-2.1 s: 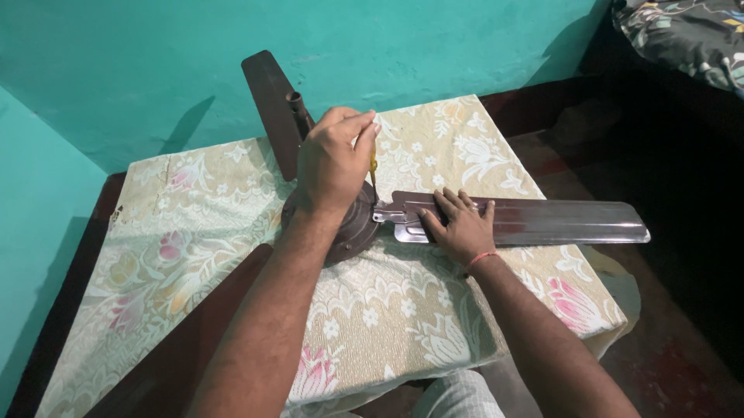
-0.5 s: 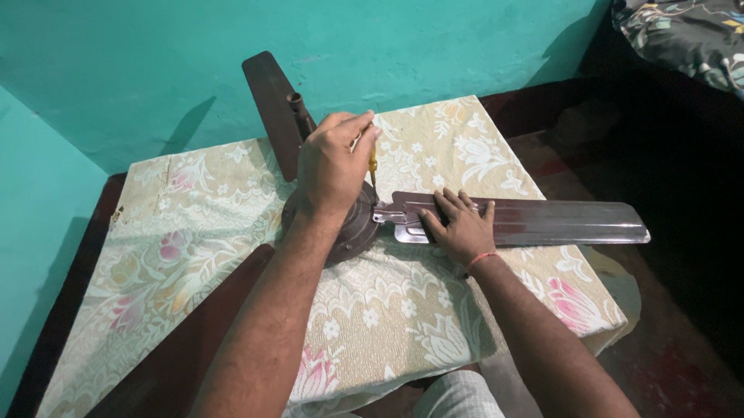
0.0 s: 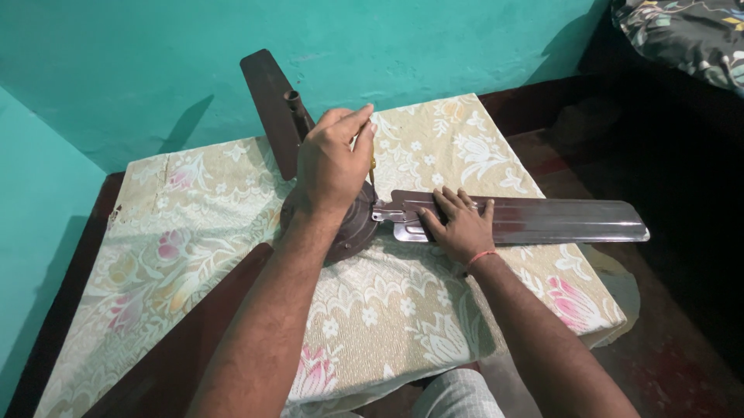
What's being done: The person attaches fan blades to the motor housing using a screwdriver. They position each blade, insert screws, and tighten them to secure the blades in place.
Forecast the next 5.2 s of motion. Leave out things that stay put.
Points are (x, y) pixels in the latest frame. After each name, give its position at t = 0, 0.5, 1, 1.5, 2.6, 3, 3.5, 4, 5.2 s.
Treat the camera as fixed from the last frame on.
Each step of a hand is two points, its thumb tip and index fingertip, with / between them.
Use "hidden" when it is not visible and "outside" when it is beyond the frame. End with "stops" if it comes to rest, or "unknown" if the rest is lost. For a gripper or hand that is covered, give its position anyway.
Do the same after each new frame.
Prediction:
right hand: (421, 215)/(436, 192) (422, 214)/(436, 191) (421, 214)/(437, 191) (421, 214)/(437, 191) (439, 242)/(433, 199) (443, 241)/(432, 198) (412, 253)/(431, 205) stops

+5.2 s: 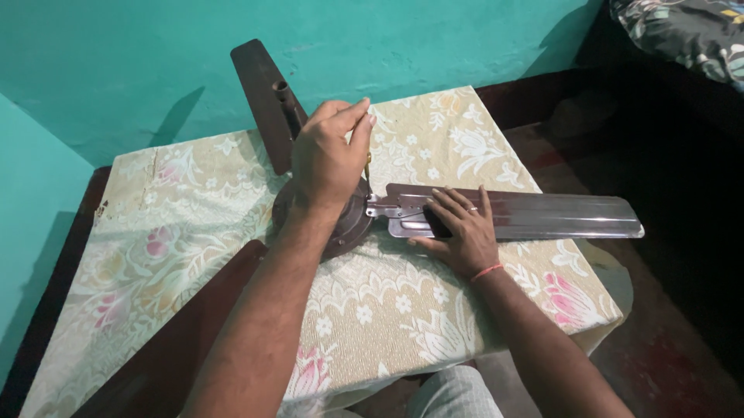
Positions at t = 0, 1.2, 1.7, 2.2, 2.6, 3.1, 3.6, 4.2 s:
yellow-handled screwdriver: (367, 154) (367, 149) (363, 147) (365, 148) (361, 138) (362, 138) (367, 151) (366, 151)

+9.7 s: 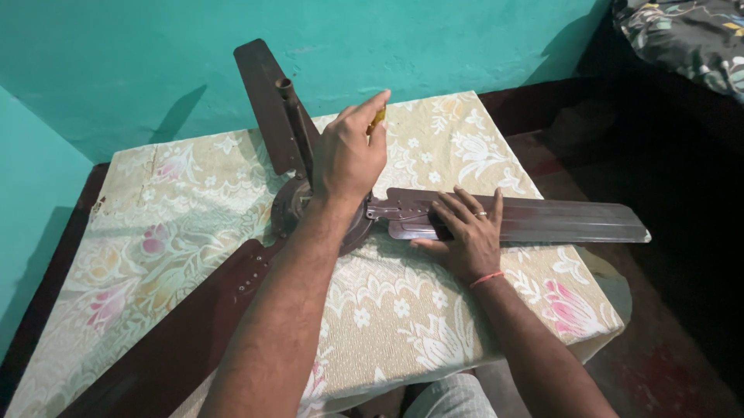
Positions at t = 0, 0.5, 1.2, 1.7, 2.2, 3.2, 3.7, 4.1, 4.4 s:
left hand: (383, 123)/(385, 88) (383, 120)/(387, 85) (388, 123)/(385, 85) (390, 126)/(392, 89) (401, 128)/(408, 94) (398, 128)/(398, 90) (392, 130)/(396, 93) (388, 131)/(396, 93) (398, 134)/(407, 97)

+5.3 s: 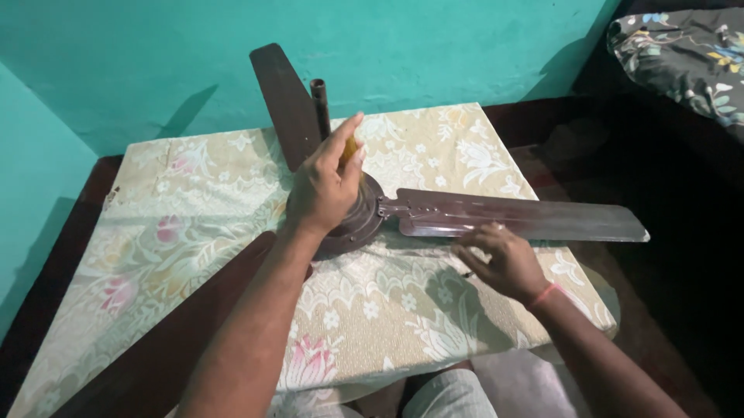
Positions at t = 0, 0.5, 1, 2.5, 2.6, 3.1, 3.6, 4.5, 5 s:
yellow-handled screwdriver: (351, 157) (309, 191) (308, 236) (316, 258) (317, 258) (316, 257) (319, 257) (352, 172) (363, 172)
small dark screw: (467, 275) (462, 276) (442, 261) (380, 214) stops
left hand: (362, 155)/(357, 117) (313, 187)/(307, 151) (295, 198)/(280, 173) (297, 202)/(280, 180) (297, 202)/(279, 180) (298, 201)/(280, 179) (299, 203)/(279, 181) (358, 161)/(341, 129) (368, 158)/(355, 125)
right hand: (459, 256)/(457, 246) (468, 283)/(460, 276) (444, 266)/(443, 261) (388, 219)/(386, 208) stops

